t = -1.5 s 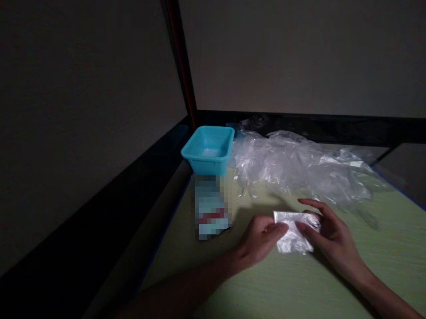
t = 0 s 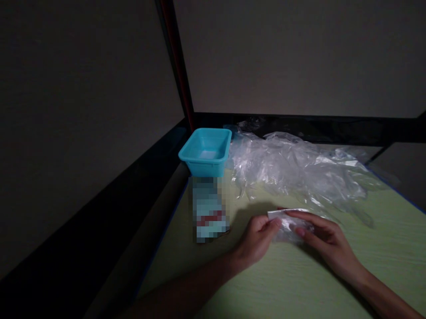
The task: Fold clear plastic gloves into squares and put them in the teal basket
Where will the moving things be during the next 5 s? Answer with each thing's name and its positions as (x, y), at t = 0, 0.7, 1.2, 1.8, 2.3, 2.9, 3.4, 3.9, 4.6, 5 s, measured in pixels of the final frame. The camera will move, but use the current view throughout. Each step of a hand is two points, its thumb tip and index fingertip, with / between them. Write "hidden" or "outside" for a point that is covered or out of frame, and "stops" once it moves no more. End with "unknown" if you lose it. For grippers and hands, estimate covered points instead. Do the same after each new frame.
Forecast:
left hand: (287, 220)/(290, 227) (285, 220)/(288, 220) (287, 232)/(292, 215) (282, 230)/(296, 224) (280, 230)/(294, 223) (282, 232)/(291, 217) (283, 233)/(289, 213) (284, 233)/(286, 205) (284, 231)/(282, 200) (282, 231)/(280, 200)
right hand: (294, 228)/(285, 215) (293, 229)/(283, 215) (296, 223)/(288, 212) (291, 230)/(286, 217) (290, 230)/(286, 216) (291, 230)/(287, 216) (290, 230)/(287, 211) (290, 229)/(288, 204) (290, 227)/(287, 213) (291, 226)/(286, 212)

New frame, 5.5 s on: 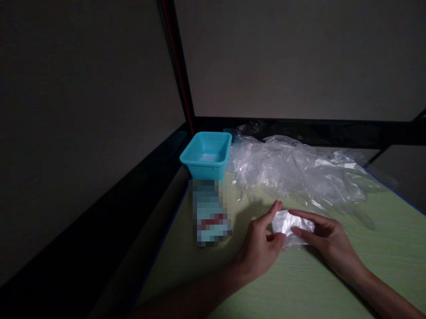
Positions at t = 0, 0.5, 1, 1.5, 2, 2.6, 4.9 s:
folded clear plastic glove: (292, 229) (296, 219) (297, 217) (300, 223) (286, 217) (218, 141) hidden
left hand: (283, 238)/(280, 200) (289, 237)/(279, 200) (215, 177)/(221, 167) (213, 183)/(219, 166) (210, 185)/(216, 174) (207, 188)/(215, 179) (209, 189)/(217, 173)
right hand: (293, 229)/(288, 212) (300, 220)/(298, 204) (301, 219)/(299, 203) (304, 222)/(302, 208) (289, 213)/(288, 201) (225, 141)/(223, 143) unknown

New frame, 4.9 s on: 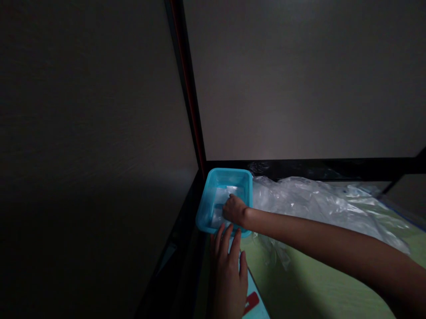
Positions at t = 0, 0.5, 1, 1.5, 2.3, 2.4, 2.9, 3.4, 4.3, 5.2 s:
clear plastic glove: hidden hidden hidden hidden (378, 258) (378, 258) (376, 299) (375, 303) (380, 306) outside
left hand: (235, 251)/(242, 230) (237, 246)/(241, 225) (239, 242)/(244, 220) outside outside outside outside/(339, 279) outside/(346, 284) outside outside

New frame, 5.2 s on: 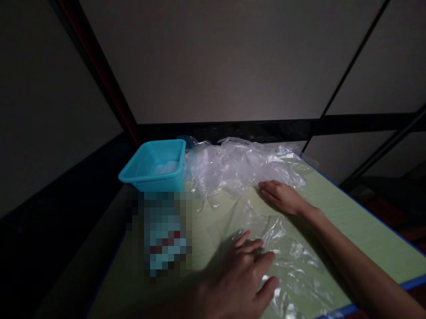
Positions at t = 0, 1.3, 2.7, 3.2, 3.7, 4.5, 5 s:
clear plastic glove: (276, 261) (277, 279) (274, 284) (274, 287) (275, 281) (272, 270) (273, 267)
left hand: (279, 282)/(280, 263) outside/(295, 292) (248, 261)/(247, 227) (249, 253)/(241, 224) (240, 248)/(229, 223) (243, 253)/(231, 223) (243, 253)/(230, 224)
right hand: (263, 192)/(258, 191) (239, 243)/(221, 225) (240, 246)/(230, 219) (239, 247)/(231, 220) (238, 246)/(231, 218) (265, 227)/(258, 201) (292, 215)/(286, 192)

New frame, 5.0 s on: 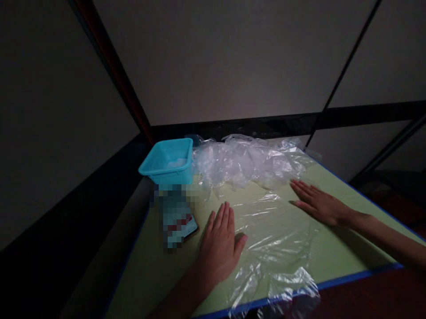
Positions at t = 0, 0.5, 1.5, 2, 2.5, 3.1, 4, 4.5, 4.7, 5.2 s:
clear plastic glove: (273, 248) (270, 248) (260, 241) (255, 239) (254, 235) (257, 237) (257, 237) (256, 236) (258, 233) (258, 233)
left hand: (245, 236)/(234, 212) (244, 235)/(234, 211) (279, 267)/(256, 223) (263, 274)/(245, 229) (262, 278)/(236, 231) (252, 272)/(237, 232) (260, 279)/(234, 230) stops
right hand: (293, 204)/(288, 184) (269, 229)/(254, 201) (265, 214)/(264, 192) (267, 212)/(266, 191) (270, 211)/(267, 190) (240, 277)/(231, 232) (299, 218)/(298, 191) (253, 236)/(245, 210) (269, 227)/(262, 203) (295, 213)/(287, 193)

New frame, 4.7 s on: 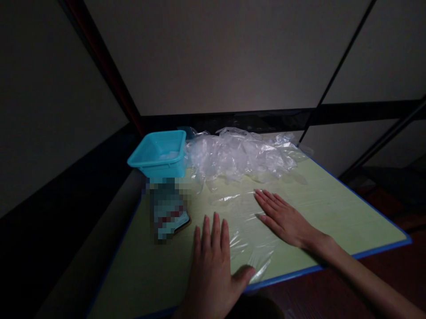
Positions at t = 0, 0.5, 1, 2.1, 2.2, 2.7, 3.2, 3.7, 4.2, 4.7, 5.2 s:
right hand: (259, 218)/(253, 196) (284, 205)/(278, 186) (314, 224)/(301, 217) (314, 234)/(301, 232) (311, 233)/(298, 230) (307, 229)/(291, 224) (311, 230)/(296, 225) (314, 232)/(296, 228) (314, 232)/(296, 228) (315, 233)/(296, 226) (314, 232)/(300, 226)

